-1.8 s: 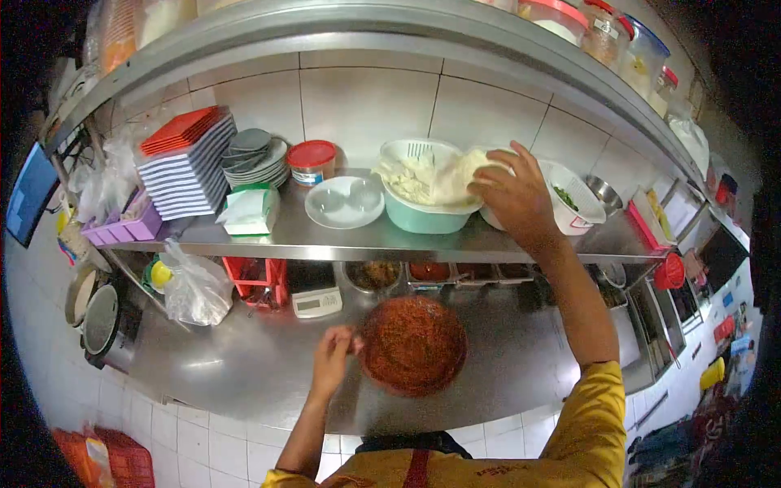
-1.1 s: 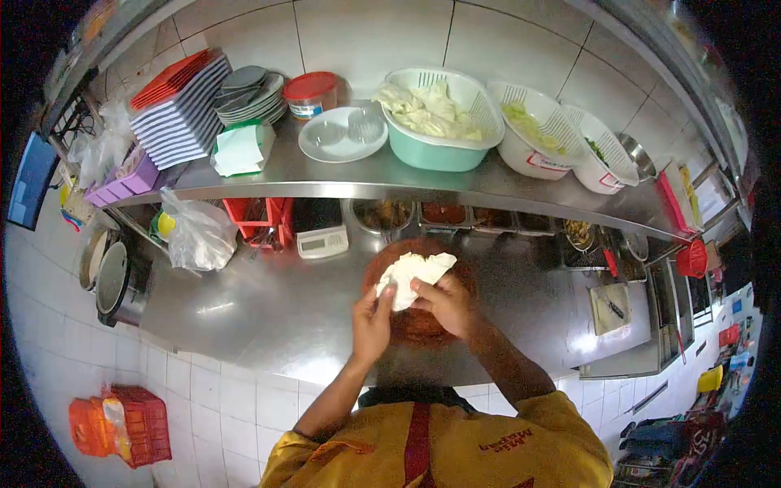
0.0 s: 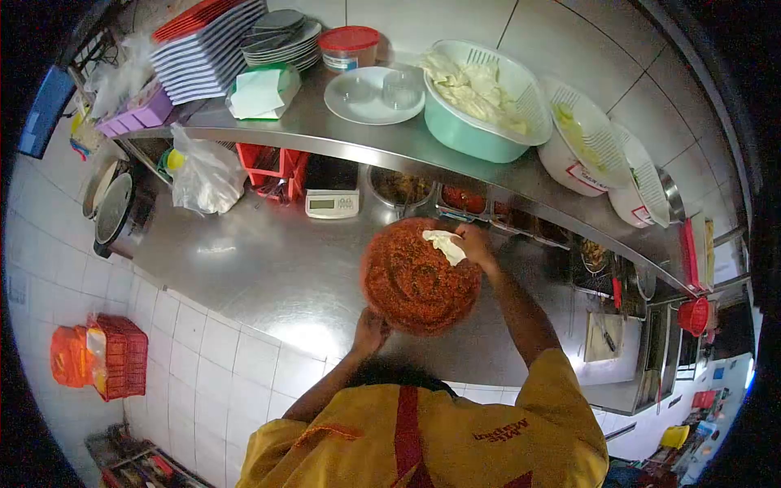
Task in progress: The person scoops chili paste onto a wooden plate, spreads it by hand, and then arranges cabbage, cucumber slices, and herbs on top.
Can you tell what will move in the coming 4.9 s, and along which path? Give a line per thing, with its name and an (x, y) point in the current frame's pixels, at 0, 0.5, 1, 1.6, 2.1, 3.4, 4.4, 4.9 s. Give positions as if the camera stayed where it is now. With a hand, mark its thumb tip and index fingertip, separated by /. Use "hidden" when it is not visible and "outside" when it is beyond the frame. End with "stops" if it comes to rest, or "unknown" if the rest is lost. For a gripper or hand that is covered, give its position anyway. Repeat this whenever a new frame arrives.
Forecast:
pale crumpled cabbage leaf: (445, 245) (382, 247) (384, 243) (389, 254) (382, 281) (389, 252) stops
small pale cabbage leaf: hidden hidden hidden hidden (434, 73) (444, 69) (424, 258) (405, 229)
left hand: (376, 311)/(380, 309) (371, 320)/(368, 312) (380, 248)/(367, 237) (376, 245)/(373, 242) (391, 266)/(394, 269) (377, 254)/(369, 246) (386, 241)/(380, 230) (377, 244)/(368, 239)
right hand: (451, 238)/(457, 237) (381, 239)/(383, 233) (384, 238)/(385, 226) (393, 247)/(393, 249) (405, 259)/(397, 261) (465, 70)/(469, 53) (436, 257)/(427, 246) (414, 224)/(409, 218)

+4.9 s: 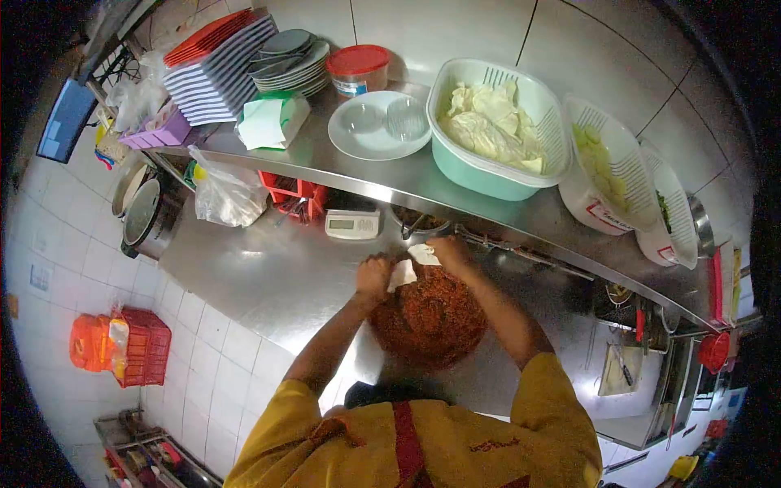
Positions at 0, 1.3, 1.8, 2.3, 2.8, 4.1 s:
smooth white cabbage leaf: hidden (497, 97) (558, 61) (442, 305) (448, 262) (435, 262)
left hand: (393, 269)/(385, 263) (396, 270)/(387, 260) (382, 260)/(380, 255) (432, 301)/(435, 298) (413, 256)/(407, 242) (410, 255)/(406, 250)
right hand: (431, 251)/(426, 244) (520, 101)/(504, 87) (580, 61)/(579, 58) (459, 310)/(456, 303) (462, 254)/(467, 249) (446, 257)/(449, 245)

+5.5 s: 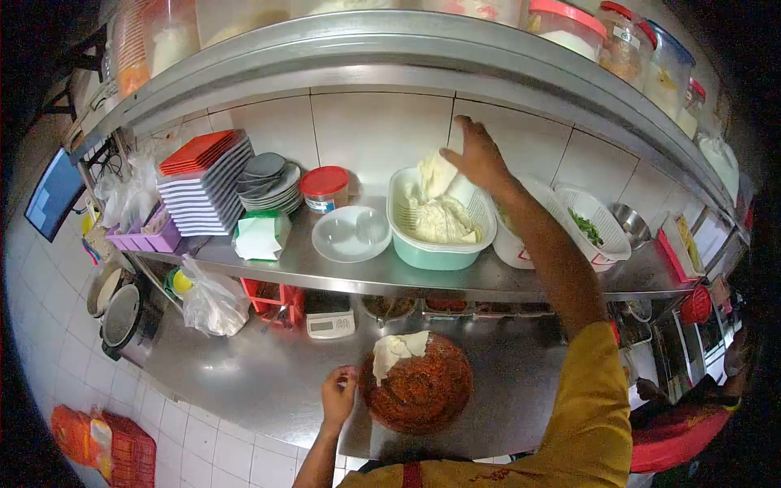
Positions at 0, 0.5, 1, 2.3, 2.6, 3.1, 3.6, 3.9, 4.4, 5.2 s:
torn white cabbage piece: hidden hidden hidden (460, 391) (430, 391) (447, 351) (445, 339) (440, 335) (437, 339) (438, 346)
large wrinkled cabbage leaf: (442, 221) (430, 204) (440, 205) (442, 203) (434, 205) stops
left hand: (355, 373)/(354, 372) (361, 370)/(360, 367) (412, 302)/(410, 292) (438, 210)/(432, 193) (443, 209)/(429, 192) (418, 350)/(417, 341) (409, 337)/(406, 336) (409, 335)/(407, 332) (414, 334)/(410, 331) (423, 340)/(415, 334)
right hand: (449, 141)/(461, 122) (437, 214)/(436, 192) (459, 225)/(455, 207) (449, 368)/(442, 357) (431, 386)/(424, 380) (452, 341)/(456, 340) (453, 339)/(458, 334) (442, 340)/(451, 342) (437, 338)/(448, 329) (471, 340)/(457, 330)

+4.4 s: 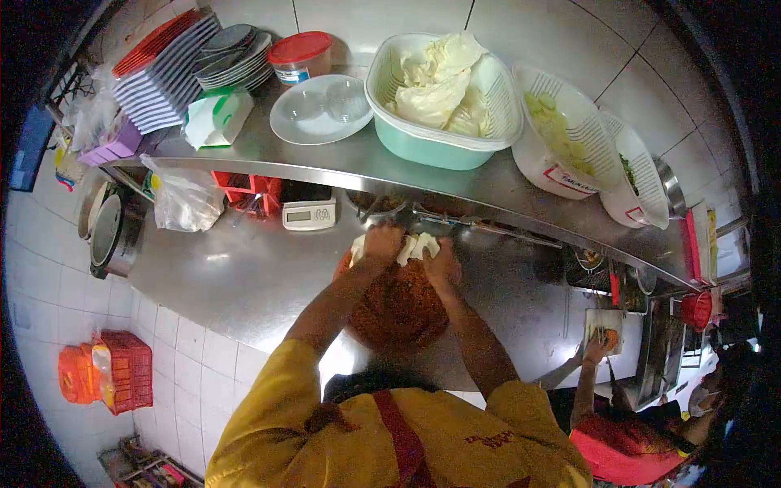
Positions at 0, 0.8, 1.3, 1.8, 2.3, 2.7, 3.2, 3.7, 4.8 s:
large wrinkled cabbage leaf: (439, 83) (439, 83) (450, 70) (453, 93) stops
broad white cabbage piece: hidden hidden hidden (494, 75) (478, 287) (446, 277) (435, 266) stops
left hand: (401, 236)/(397, 232) (408, 247)/(400, 237) (402, 281)/(400, 277) (429, 203)/(426, 197) (417, 276)/(417, 268) (431, 247)/(434, 242) (435, 249)/(440, 238) (387, 295)/(387, 286) (331, 314)/(324, 304)
right hand: (427, 245)/(441, 237) (458, 286)/(443, 263) (472, 48)/(484, 43) (520, 48)/(522, 39) (492, 254)/(491, 254) (458, 258)/(463, 261) (440, 254)/(446, 246) (632, 303)/(615, 270) (520, 244)/(515, 218)

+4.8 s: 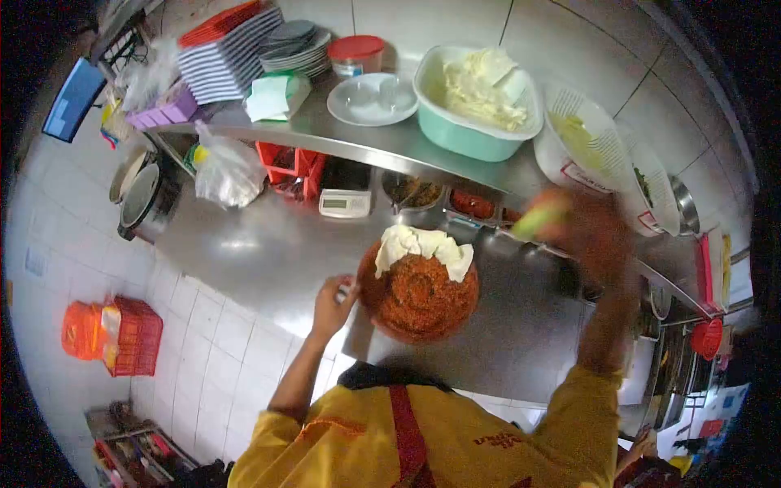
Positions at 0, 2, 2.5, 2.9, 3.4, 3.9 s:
pale green cucumber slices: (537, 221) (396, 263) stops
pale green cucumber slices: hidden hidden hidden hidden (561, 139) (526, 248)

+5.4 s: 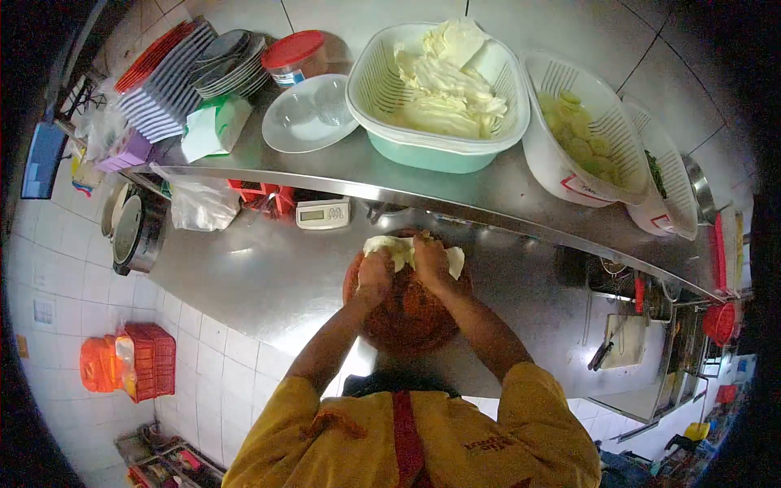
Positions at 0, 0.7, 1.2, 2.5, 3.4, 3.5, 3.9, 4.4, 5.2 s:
left hand: (389, 260)/(385, 253) (399, 288)/(394, 279) (364, 328)/(363, 319) (363, 329)/(363, 320) (358, 334)/(358, 326) (362, 334)/(362, 327) (363, 333)/(363, 325) (362, 331)/(362, 322) (376, 332)/(380, 324)
right hand: (420, 248)/(420, 239) (580, 343)/(561, 308) (590, 179)/(594, 156) (566, 121)/(557, 102) (570, 133)/(573, 119) (562, 155)/(567, 140) (583, 83)/(590, 84) (594, 131)/(598, 133) (569, 134)/(565, 126)

